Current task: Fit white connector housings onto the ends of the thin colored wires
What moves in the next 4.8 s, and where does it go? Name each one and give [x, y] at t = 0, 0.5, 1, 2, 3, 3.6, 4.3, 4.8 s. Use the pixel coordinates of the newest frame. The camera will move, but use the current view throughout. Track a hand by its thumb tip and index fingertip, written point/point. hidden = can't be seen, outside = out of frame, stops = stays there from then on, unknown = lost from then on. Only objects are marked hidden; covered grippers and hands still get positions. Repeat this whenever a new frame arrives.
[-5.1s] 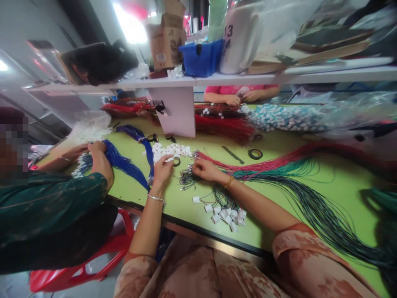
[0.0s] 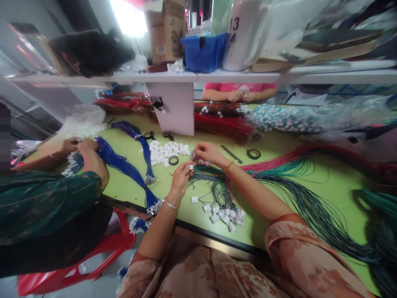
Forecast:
white connector housing: hidden hidden hidden hidden [189, 161] [194, 166] [191, 171] [192, 169]
right hand: [196, 152]/[197, 154] [198, 165]/[202, 168] [197, 169]/[201, 171] [200, 175]/[200, 176] [196, 162]/[200, 166] [197, 169]/[201, 172] [203, 165]/[203, 166] [198, 161]/[199, 163]

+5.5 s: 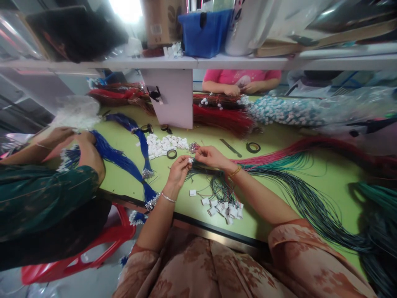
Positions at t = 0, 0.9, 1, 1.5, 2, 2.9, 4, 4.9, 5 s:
left hand: [190, 159]/[189, 158] [196, 162]/[194, 159] [197, 162]/[196, 160] [194, 159]/[193, 158] [193, 160]/[193, 158] [196, 161]/[196, 159] [191, 159]/[192, 157] [196, 160]/[196, 159] [195, 160]/[196, 158]
right hand: [196, 158]/[199, 160] [199, 164]/[201, 168] [200, 165]/[202, 168] [196, 162]/[201, 166] [195, 162]/[199, 165] [207, 143]/[208, 148] [199, 162]/[200, 162] [199, 164]/[200, 166] [199, 165]/[200, 167]

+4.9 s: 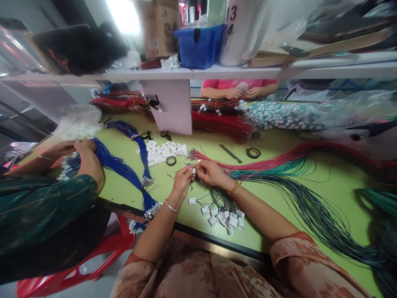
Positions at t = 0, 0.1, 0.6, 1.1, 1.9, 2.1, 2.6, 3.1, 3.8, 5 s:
white connector housing: [194, 171] [195, 171] [244, 217] hidden hidden hidden hidden hidden hidden hidden
white connector housing: hidden hidden hidden hidden [171, 162] [178, 168] [184, 171] [188, 173] stops
left hand: [195, 168]/[196, 167] [195, 168]/[195, 166] [240, 229]/[249, 227] [182, 157]/[185, 156] [173, 160]/[170, 158] [178, 166]/[177, 164] [184, 169]/[184, 168] [187, 171]/[187, 170] stops
right hand: [198, 172]/[200, 174] [198, 173]/[200, 175] [200, 176]/[202, 176] [198, 177]/[198, 179] [186, 178]/[186, 179] [188, 173]/[189, 174] [193, 172]/[195, 175] [191, 174]/[194, 177] [202, 167]/[202, 168] [195, 174]/[198, 178]

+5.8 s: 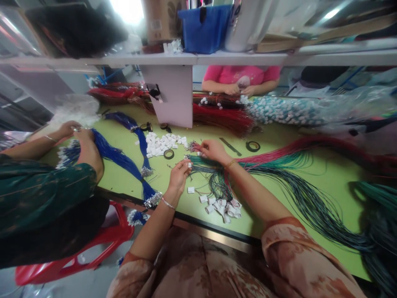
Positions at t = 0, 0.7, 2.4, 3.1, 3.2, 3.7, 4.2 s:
white connector housing: hidden hidden hidden [185, 140] [177, 143] [173, 153] [177, 153]
left hand: [190, 163]/[190, 162] [190, 163]/[191, 162] [207, 166]/[212, 163] [185, 140]/[184, 138] [179, 141]/[178, 141] [172, 150]/[170, 151] [176, 151]/[175, 152]
right hand: [200, 151]/[202, 153] [194, 148]/[195, 150] [195, 171]/[195, 169] [196, 166]/[196, 168] [198, 167]/[197, 169] [193, 169]/[196, 170] [191, 157]/[194, 157]

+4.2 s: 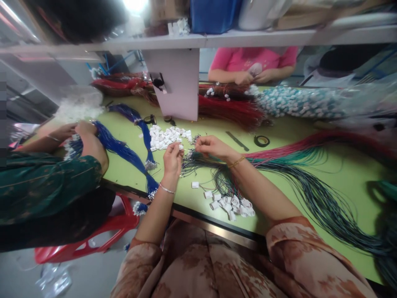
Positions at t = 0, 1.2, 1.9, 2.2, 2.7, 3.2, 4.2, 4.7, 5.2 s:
white connector housing: [181, 147] [193, 156] [192, 157] [192, 156] [192, 156] [194, 157] stops
left hand: [180, 144]/[178, 145] [194, 151]/[194, 151] [192, 153]/[193, 152] [193, 153]/[192, 152] [191, 151]/[190, 153] [196, 153]/[193, 154] stops
right hand: [195, 150]/[198, 151] [196, 155]/[201, 161] [206, 151]/[206, 152] [205, 148]/[206, 150] [202, 156]/[203, 159] [198, 158]/[203, 161] [213, 140]/[215, 142] [203, 138]/[205, 141] [201, 152]/[202, 154]

